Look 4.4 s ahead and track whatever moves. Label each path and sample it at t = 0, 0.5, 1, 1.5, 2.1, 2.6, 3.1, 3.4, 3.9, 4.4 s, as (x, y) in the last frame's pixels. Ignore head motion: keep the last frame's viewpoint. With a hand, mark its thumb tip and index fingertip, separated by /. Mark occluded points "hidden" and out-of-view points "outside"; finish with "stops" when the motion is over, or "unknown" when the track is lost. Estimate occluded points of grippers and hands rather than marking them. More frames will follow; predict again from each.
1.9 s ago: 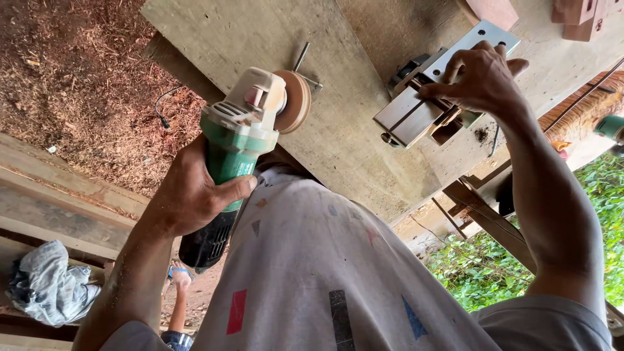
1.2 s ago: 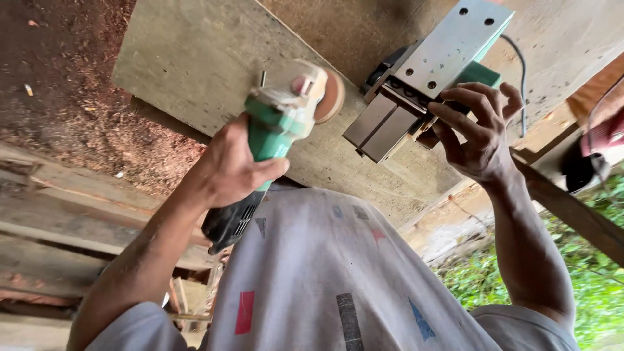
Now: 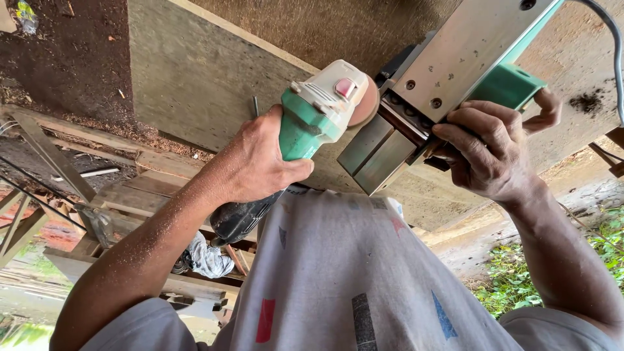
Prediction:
green angle grinder: (302, 137) (305, 143) (336, 175) (297, 139) (300, 138) (313, 156) (311, 190) (209, 214) (257, 266) (466, 318)
left hand: (305, 161)/(288, 138) (308, 167)/(295, 141) (332, 207)/(319, 172) (302, 163)/(287, 137) (302, 162)/(289, 138) (313, 180)/(305, 149) (317, 219)/(309, 181) (246, 241)/(239, 209) (282, 294)/(280, 261) (484, 343)/(482, 316)
right hand: (440, 144)/(438, 125) (435, 147)/(438, 126) (439, 146)/(439, 125) (431, 148)/(440, 126) (430, 150)/(437, 127) (435, 147)/(439, 126) (439, 149)/(440, 129) (352, 268)/(352, 245) (269, 315)/(293, 298) (404, 317)/(445, 328)

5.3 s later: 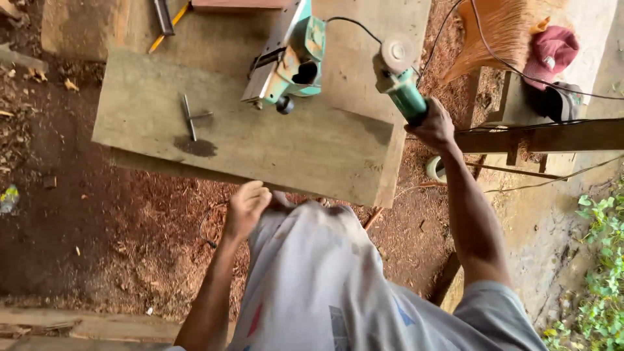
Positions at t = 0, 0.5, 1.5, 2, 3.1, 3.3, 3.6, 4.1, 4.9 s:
green angle grinder: (406, 96) (376, 79) (387, 83) stops
green electric planer: (288, 54) (288, 54) (288, 54) (300, 42) (304, 50) (304, 50) (304, 50) (300, 53) (293, 24)
left hand: (269, 195)/(262, 181) (223, 144)/(219, 137) (240, 71)/(239, 62) (244, 57)/(249, 48) (276, 75)/(275, 48) (268, 75)/(267, 47) (267, 78)/(268, 52) (269, 81)/(247, 68) (222, 48)/(228, 45)
right hand: (408, 128)/(421, 107) (378, 110)/(393, 84) (285, 56)/(299, 31) (277, 56)/(282, 42) (283, 58)/(285, 42) (282, 58)/(285, 42) (285, 59)/(286, 42) (313, 98)/(324, 68) (297, 52)/(293, 40)

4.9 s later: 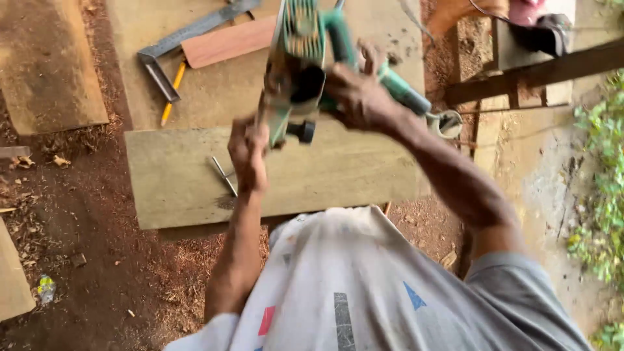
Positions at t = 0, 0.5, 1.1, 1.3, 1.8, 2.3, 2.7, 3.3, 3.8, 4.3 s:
green electric planer: (302, 63) (553, 217) (396, 173) (356, 168) (332, 169) (318, 176) (310, 184) (312, 180) (319, 179) (322, 172)
metal T-handle socket wrench: (225, 176) (225, 176) (225, 176) (225, 176) (225, 176) (230, 178) (241, 169) (283, 176) (304, 183) (305, 180)
left hand: (268, 128)/(266, 119) (539, 156)/(532, 177) (390, 199)/(369, 177) (348, 184)/(321, 170) (318, 179)/(299, 165) (239, 174)/(215, 175) (235, 174)/(231, 170) (278, 179)/(281, 171) (307, 174)/(304, 174) (302, 157)/(305, 170)

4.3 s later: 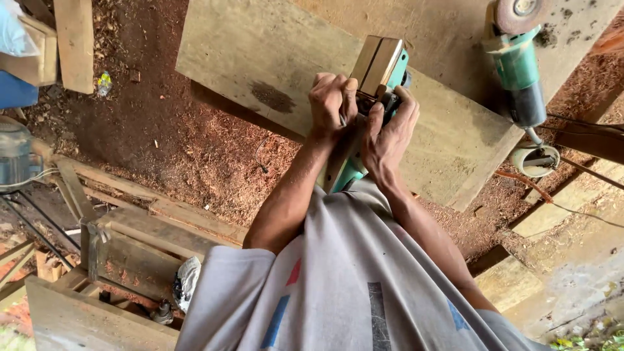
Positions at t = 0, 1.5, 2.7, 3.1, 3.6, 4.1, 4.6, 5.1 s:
metal T-handle socket wrench: (343, 109) (338, 98) (311, 89) (357, 112) (357, 121) (367, 116) (354, 85) (356, 111)
left hand: (354, 81)/(349, 99) (341, 97)/(347, 96) (318, 76)/(323, 82) (352, 105)/(360, 108) (361, 113)/(365, 113) (381, 96)/(371, 104) (344, 78)/(356, 81) (354, 100)/(360, 101)
right hand: (381, 107)/(397, 89) (381, 106)/(399, 90) (386, 118)/(403, 102) stops

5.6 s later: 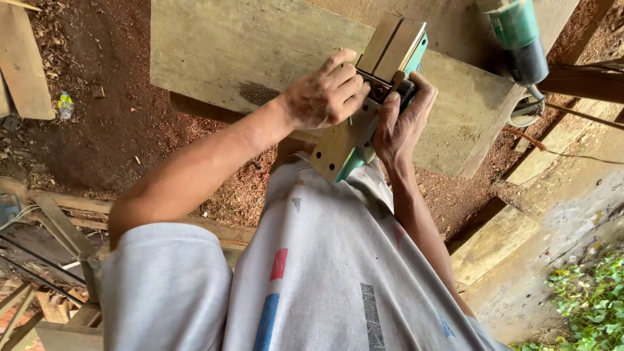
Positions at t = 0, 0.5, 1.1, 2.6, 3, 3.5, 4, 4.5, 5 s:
metal T-handle socket wrench: (351, 105) (344, 75) (345, 85) (338, 89) (271, 34) stops
left hand: (363, 88)/(354, 91) (342, 70)/(348, 70) (348, 75)/(343, 79) (352, 73)/(353, 76) (285, 35)/(261, 18) (361, 77)/(368, 77) (354, 73)/(363, 65) (361, 73)/(376, 74) (361, 76)/(367, 75)
right hand: (397, 99)/(409, 79) (396, 96)/(408, 77) (397, 96)/(407, 78) (397, 92)/(408, 75) (398, 88)/(410, 77) (403, 89)/(412, 78) (396, 90)/(409, 74) (382, 88)/(387, 88) (387, 80)/(386, 82)

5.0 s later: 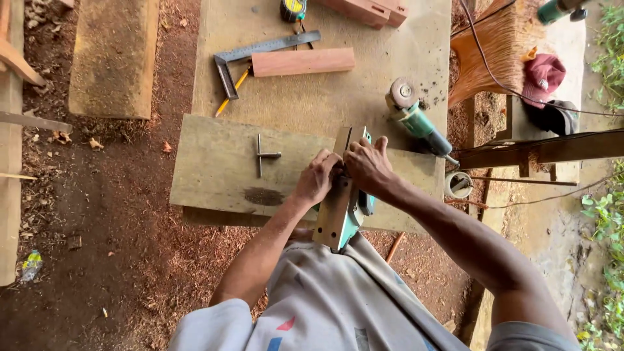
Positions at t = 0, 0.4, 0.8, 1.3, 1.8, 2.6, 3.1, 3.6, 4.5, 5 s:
right hand: (356, 165)/(355, 167) (357, 164)/(354, 168) (353, 167)/(354, 168) (356, 168)/(369, 149) (364, 167)/(374, 156) stops

